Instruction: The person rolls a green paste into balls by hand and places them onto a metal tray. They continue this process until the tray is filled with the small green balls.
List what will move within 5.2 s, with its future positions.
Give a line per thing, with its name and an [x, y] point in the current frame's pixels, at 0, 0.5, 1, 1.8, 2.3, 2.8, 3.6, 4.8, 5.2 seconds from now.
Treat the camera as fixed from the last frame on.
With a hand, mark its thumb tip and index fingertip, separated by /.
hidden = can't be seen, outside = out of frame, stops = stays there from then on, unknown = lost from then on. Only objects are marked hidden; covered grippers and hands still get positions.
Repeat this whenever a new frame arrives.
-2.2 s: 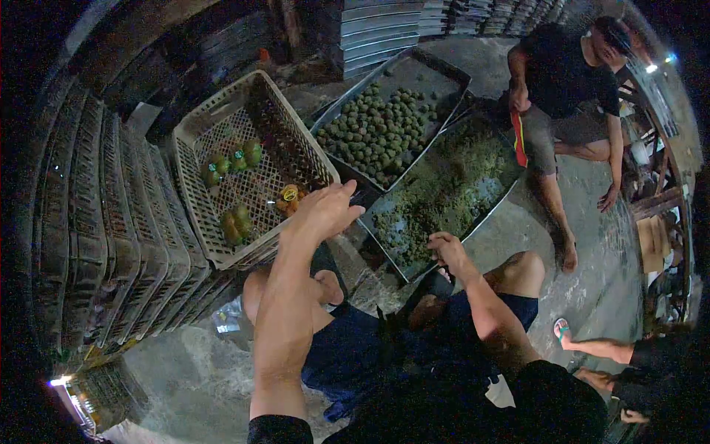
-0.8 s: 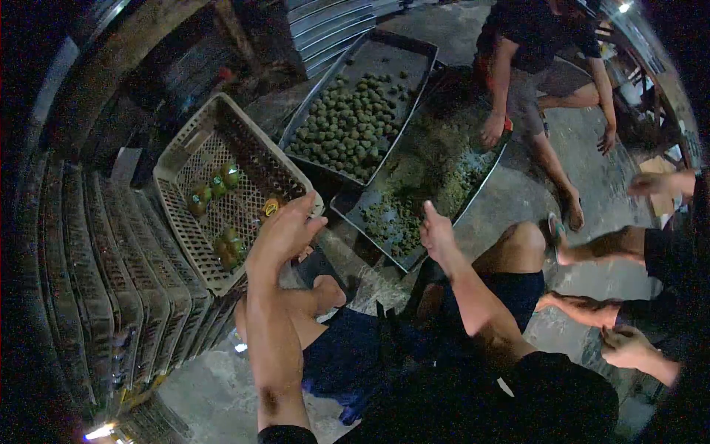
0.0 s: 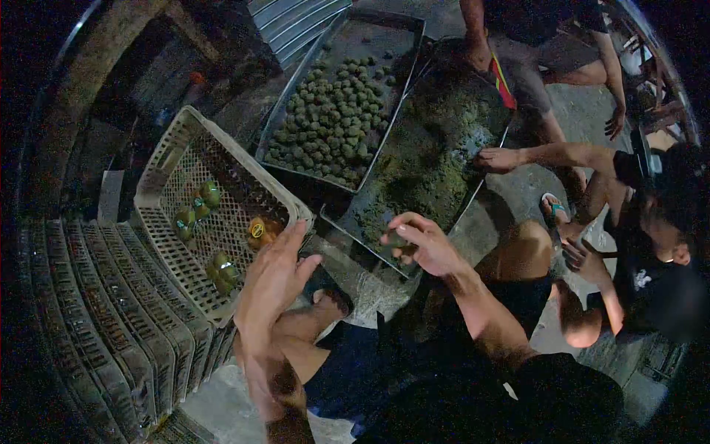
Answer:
small green paste ball: hidden hidden hidden [408, 202] [430, 178] [387, 214] [394, 223] [420, 217] [426, 227]
left hand: [316, 258]/[299, 223] [315, 261]/[299, 221] [313, 269]/[301, 225] [306, 259]/[287, 224] [296, 267]/[275, 227] [374, 304]/[366, 301] [401, 340]/[400, 342] [415, 292]/[399, 288] [366, 176]/[355, 169]
right hand: [404, 215]/[398, 231] [388, 179]/[383, 184] [403, 272]/[399, 268] [400, 203]/[406, 207] [415, 188]/[434, 177] [383, 229]/[390, 206] [391, 232]/[396, 217] [419, 213]/[424, 217] [414, 222]/[430, 234]

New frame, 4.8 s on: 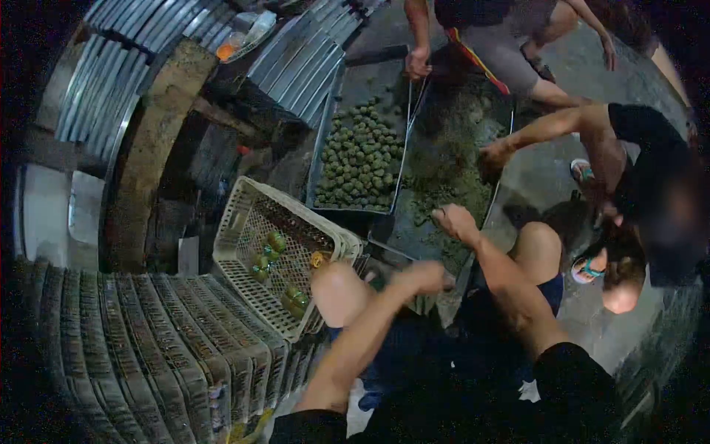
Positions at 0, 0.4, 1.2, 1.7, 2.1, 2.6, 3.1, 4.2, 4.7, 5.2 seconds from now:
small green paste ball: [438, 219] [448, 227] [450, 233] [428, 239] [423, 237] hidden hidden hidden hidden hidden
small green paste ball: hidden hidden hidden hidden hidden [449, 260] [456, 241] [450, 238] [462, 237] [454, 238]
left hand: [446, 284]/[434, 284] [363, 197]/[360, 194] [337, 208]/[330, 192] [318, 221]/[311, 208] [325, 215]/[319, 202] [341, 207]/[335, 192] [342, 204]/[336, 190] [348, 218]/[341, 209] [348, 211]/[341, 201] [352, 199]/[346, 193]
right hand: [434, 216]/[444, 219] [436, 225]/[454, 232] [447, 225]/[451, 231] [424, 223]/[431, 240] [423, 222]/[420, 234] [452, 259]/[449, 252] [451, 244]/[454, 243] [437, 240]/[454, 230] [451, 238]/[461, 228] [442, 234]/[453, 238]

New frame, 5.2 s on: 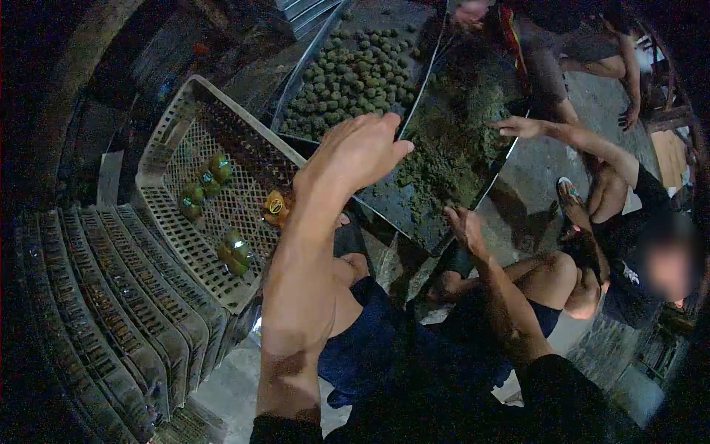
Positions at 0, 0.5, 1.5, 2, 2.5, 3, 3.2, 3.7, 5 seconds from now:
small green paste ball: [454, 216] [459, 214] [448, 241] hidden hidden hidden hidden hidden hidden
small green paste ball: hidden hidden hidden hidden [419, 209] [442, 215] [443, 220] [455, 218] [465, 223]
left hand: [403, 143]/[386, 129] [404, 148]/[389, 123] [390, 172]/[375, 143] [382, 166]/[371, 133] [375, 165]/[363, 132] [401, 162]/[386, 131] [434, 171]/[416, 134] [432, 182]/[415, 138] [373, 183]/[359, 153]
right hand: [445, 209]/[450, 215] [457, 206]/[458, 213] [447, 221]/[442, 233] [428, 177]/[431, 170] [417, 212]/[416, 204] [441, 208]/[444, 216] [436, 218]/[441, 213] [446, 214]/[455, 222] [462, 217]/[463, 215]

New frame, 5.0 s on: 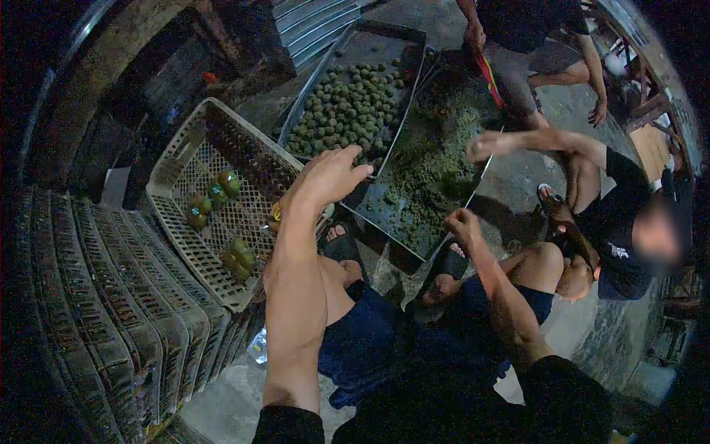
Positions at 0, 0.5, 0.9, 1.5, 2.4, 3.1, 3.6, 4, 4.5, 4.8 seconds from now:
small green paste ball: [450, 223] [461, 219] [444, 224] [412, 232] hidden hidden hidden hidden hidden hidden
small green paste ball: hidden hidden hidden hidden hidden [434, 219] [442, 219] [446, 216] [460, 212] [446, 208]
left hand: [366, 169]/[355, 150] [379, 170]/[367, 152] [376, 175]/[363, 153] [358, 168]/[347, 148] [339, 169]/[330, 148] [375, 160]/[363, 143] [372, 168]/[359, 149] [375, 166]/[362, 147] [382, 170]/[369, 151] [387, 170]/[373, 151]
right hand: [447, 217]/[448, 217] [461, 204]/[457, 212] [445, 200]/[447, 216] [412, 211]/[409, 225] [393, 212]/[396, 207] [429, 215]/[436, 222] [435, 212]/[441, 220] [445, 198]/[441, 211] [468, 191]/[459, 198] [444, 192]/[445, 209]

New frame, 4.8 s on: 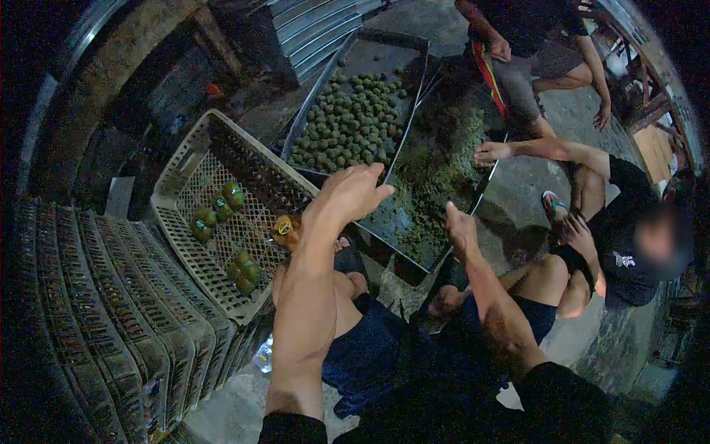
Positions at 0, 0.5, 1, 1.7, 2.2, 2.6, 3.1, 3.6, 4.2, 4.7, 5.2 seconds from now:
small green paste ball: [449, 222] [443, 229] [427, 249] [407, 208] [392, 178] hidden hidden hidden hidden hidden hidden
small green paste ball: hidden hidden hidden hidden hidden hidden hidden [434, 238] [436, 236] [446, 233] [446, 232]
left hand: [388, 190]/[375, 170] [374, 187]/[364, 166] [358, 186]/[346, 165] [359, 192]/[349, 166] [365, 189]/[354, 164] [365, 205]/[358, 172] [369, 199]/[359, 172] [366, 190]/[356, 165] [371, 188]/[358, 166] [384, 211]/[371, 193] [364, 216]/[352, 201]
right hand: [447, 207]/[448, 223] [438, 210]/[440, 226] [425, 230]/[422, 241] [397, 204]/[392, 195] [410, 176]/[405, 178] [384, 238]/[374, 232] [396, 233]/[389, 224] [427, 245]/[429, 245] [431, 240]/[437, 243] [444, 226]/[445, 226] [441, 224]/[435, 228]

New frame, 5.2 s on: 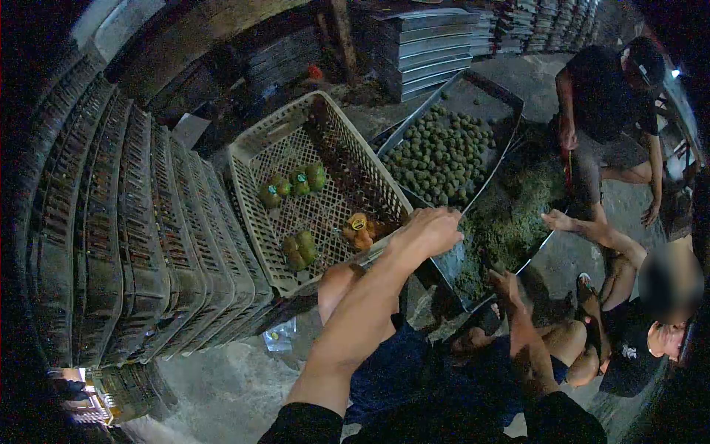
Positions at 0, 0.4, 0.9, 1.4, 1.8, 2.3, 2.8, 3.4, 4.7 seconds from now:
small green paste ball: [496, 279] [495, 282] [500, 277] [501, 273] [504, 274] [510, 282] [502, 284] hidden hidden
left hand: [459, 236]/[450, 220] [460, 234]/[451, 218] [477, 238]/[470, 220] [486, 234]/[478, 219] [479, 232]/[472, 215] [483, 236]/[477, 218] [475, 234]/[471, 211] [472, 225]/[469, 203] [473, 224]/[468, 204]
right hand: [494, 270]/[487, 272] [493, 275]/[490, 279] [498, 273]/[501, 280] [504, 267]/[500, 276] [503, 265]/[507, 270] [520, 264]/[511, 273] [510, 270]/[498, 277] [459, 266]/[461, 255] [477, 279]/[477, 279]

